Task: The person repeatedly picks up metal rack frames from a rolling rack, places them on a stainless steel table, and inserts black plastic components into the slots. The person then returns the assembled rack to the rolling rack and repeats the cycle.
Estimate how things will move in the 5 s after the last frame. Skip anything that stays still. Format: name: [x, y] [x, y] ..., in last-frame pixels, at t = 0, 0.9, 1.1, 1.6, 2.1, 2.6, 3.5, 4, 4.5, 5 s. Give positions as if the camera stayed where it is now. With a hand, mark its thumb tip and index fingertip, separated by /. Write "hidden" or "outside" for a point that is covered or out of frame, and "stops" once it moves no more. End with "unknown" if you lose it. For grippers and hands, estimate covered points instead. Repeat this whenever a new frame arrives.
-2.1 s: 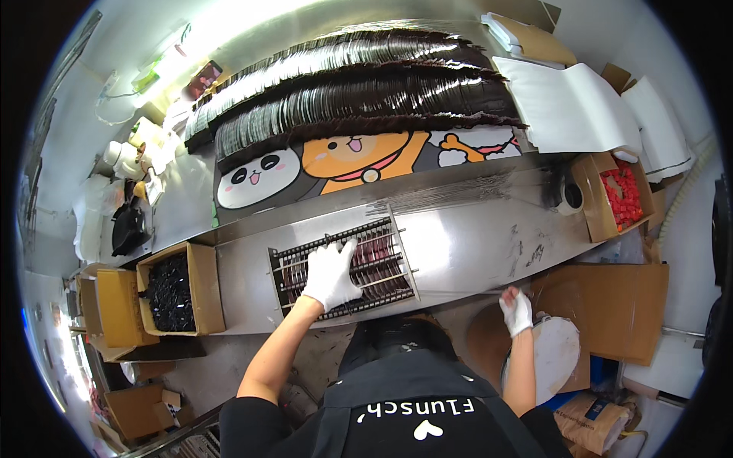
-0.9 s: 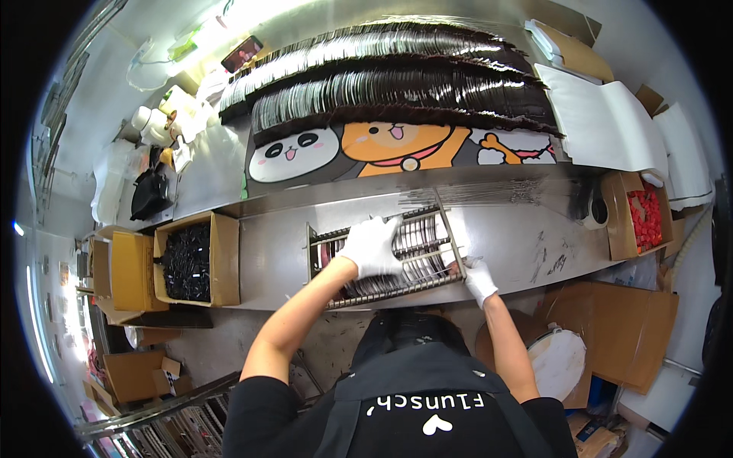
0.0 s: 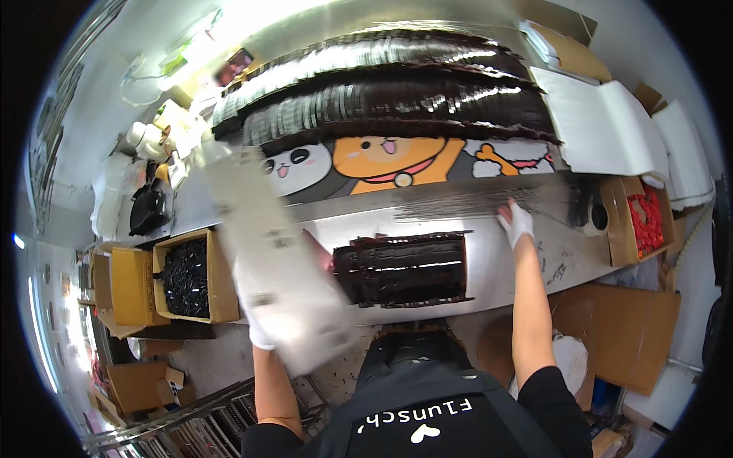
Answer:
slotted metal rack frame: [275, 258] [273, 309] [291, 287] [288, 285] [288, 285] [288, 285] [284, 290] [223, 448] outside outside
slotted metal rack frame: hidden hidden hidden hidden hidden hidden hidden outside [226, 445] [264, 435]
batch of dark plastic lens sheets: [403, 270] [403, 270] [403, 270] [412, 270] [377, 263] [312, 235] [236, 156] hidden hidden hidden
batch of dark plastic lens sheets: hidden hidden hidden hidden hidden hidden hidden outside [229, 445] [272, 435]
left hand: [289, 300]/[258, 243] [281, 327]/[261, 280] [283, 297]/[251, 260] [381, 282]/[351, 263] [388, 281]/[368, 267] [317, 242]/[318, 226] [318, 297]/[300, 289] [231, 443]/[214, 445] [211, 430]/[209, 427] [268, 427]/[272, 425]
right hand: [515, 203]/[513, 202] [368, 294]/[351, 295] [361, 278]/[375, 271] [480, 257]/[485, 255] [382, 248]/[395, 218] [386, 219]/[386, 206] [463, 205]/[459, 205] [355, 288]/[355, 292] [321, 348]/[321, 349] [232, 403]/[228, 398]

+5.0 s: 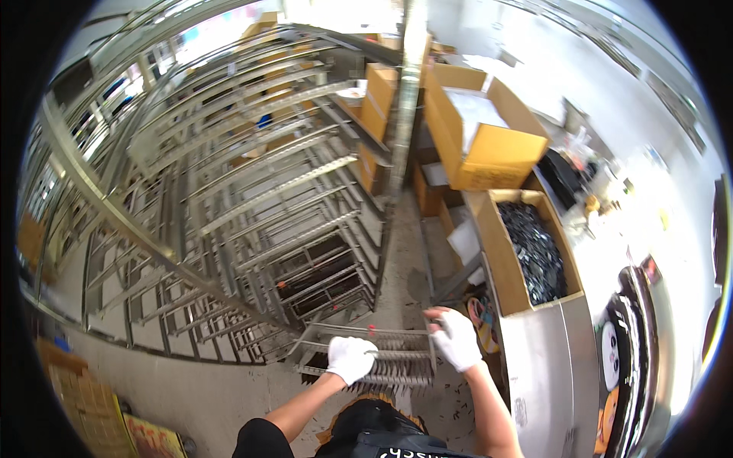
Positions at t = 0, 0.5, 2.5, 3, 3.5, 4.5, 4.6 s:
slotted metal rack frame: [366, 355] [542, 361] [561, 414] [561, 426] [561, 434] [612, 417] [599, 428]
batch of dark plastic lens sheets: [372, 369] [557, 362] [557, 417] [558, 429] [558, 435] [549, 453] [549, 453]
small red clip: [371, 327] [534, 377] hidden hidden hidden hidden hidden
left hand: [374, 354]/[375, 357] [528, 354]/[505, 321] [544, 430]/[566, 426] [548, 438]/[571, 426] [551, 446]/[571, 436] [600, 449]/[621, 401] [584, 452]/[614, 408]
right hand: [434, 328]/[433, 318] [516, 389]/[524, 385] outside outside outside [550, 449]/[541, 448] [548, 453]/[540, 451]

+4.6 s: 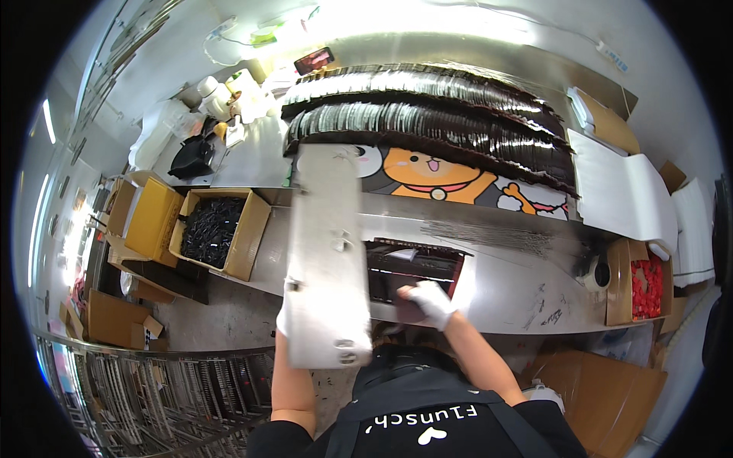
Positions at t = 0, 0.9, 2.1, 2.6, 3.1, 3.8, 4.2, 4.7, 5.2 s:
slotted metal rack frame: [328, 258] [284, 257] [284, 257] [283, 265] [218, 395] [177, 398] [177, 398] hidden hidden
slotted metal rack frame: hidden hidden hidden hidden [187, 402] [207, 393] [241, 398] [215, 305] [313, 305]
batch of dark plastic lens sheets: [412, 281] [407, 274] [289, 137] [284, 136] hidden hidden hidden hidden hidden
batch of dark plastic lens sheets: hidden hidden hidden hidden [190, 402] [209, 393] [249, 402] [221, 294] [301, 296]
small red clip: hidden hidden hidden hidden hidden hidden [242, 415] [302, 347] hidden
left hand: [331, 304]/[305, 230] [358, 267]/[351, 255] [294, 134]/[280, 124] [314, 284]/[292, 262] [231, 393]/[210, 388] [218, 386]/[214, 388] [251, 389]/[255, 387] [246, 308]/[228, 293] [370, 294]/[320, 279]
right hand: [408, 287]/[406, 292] [471, 281]/[475, 283] [468, 266]/[465, 266] [451, 235]/[451, 236] [351, 290]/[351, 295] [313, 348]/[316, 349] [229, 347]/[226, 343] [256, 323]/[255, 312] [333, 274]/[355, 272]

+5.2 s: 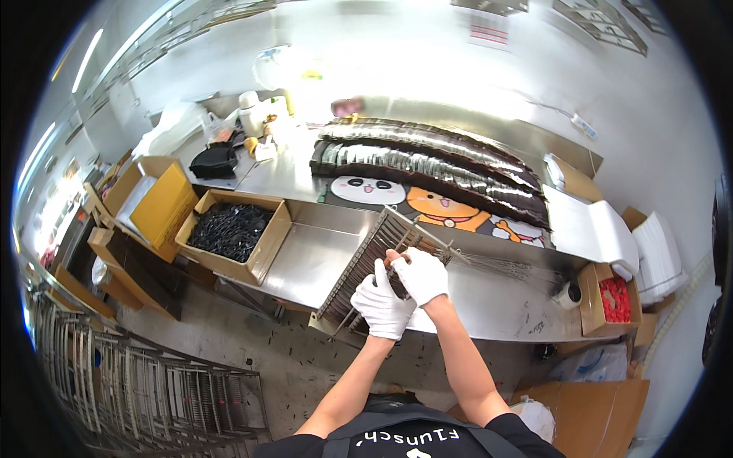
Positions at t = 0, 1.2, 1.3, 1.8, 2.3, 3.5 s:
slotted metal rack frame: [380, 273] [439, 304] [446, 304] [421, 312] [326, 272] [411, 250]
batch of dark plastic lens sheets: [369, 266] [435, 289] [439, 290] [417, 302] [332, 249] [422, 259]
small red clip: hidden hidden hidden hidden [375, 315] [437, 345]
left hand: [407, 284]/[376, 261] [441, 327]/[438, 296] [442, 329]/[439, 294] [424, 339]/[414, 294] [341, 294]/[299, 279] [398, 276]/[372, 237]
right hand: [389, 257]/[400, 263] [433, 314]/[437, 323] [438, 306]/[442, 316] [448, 338]/[435, 343] [443, 353]/[437, 358] [447, 338]/[446, 344]

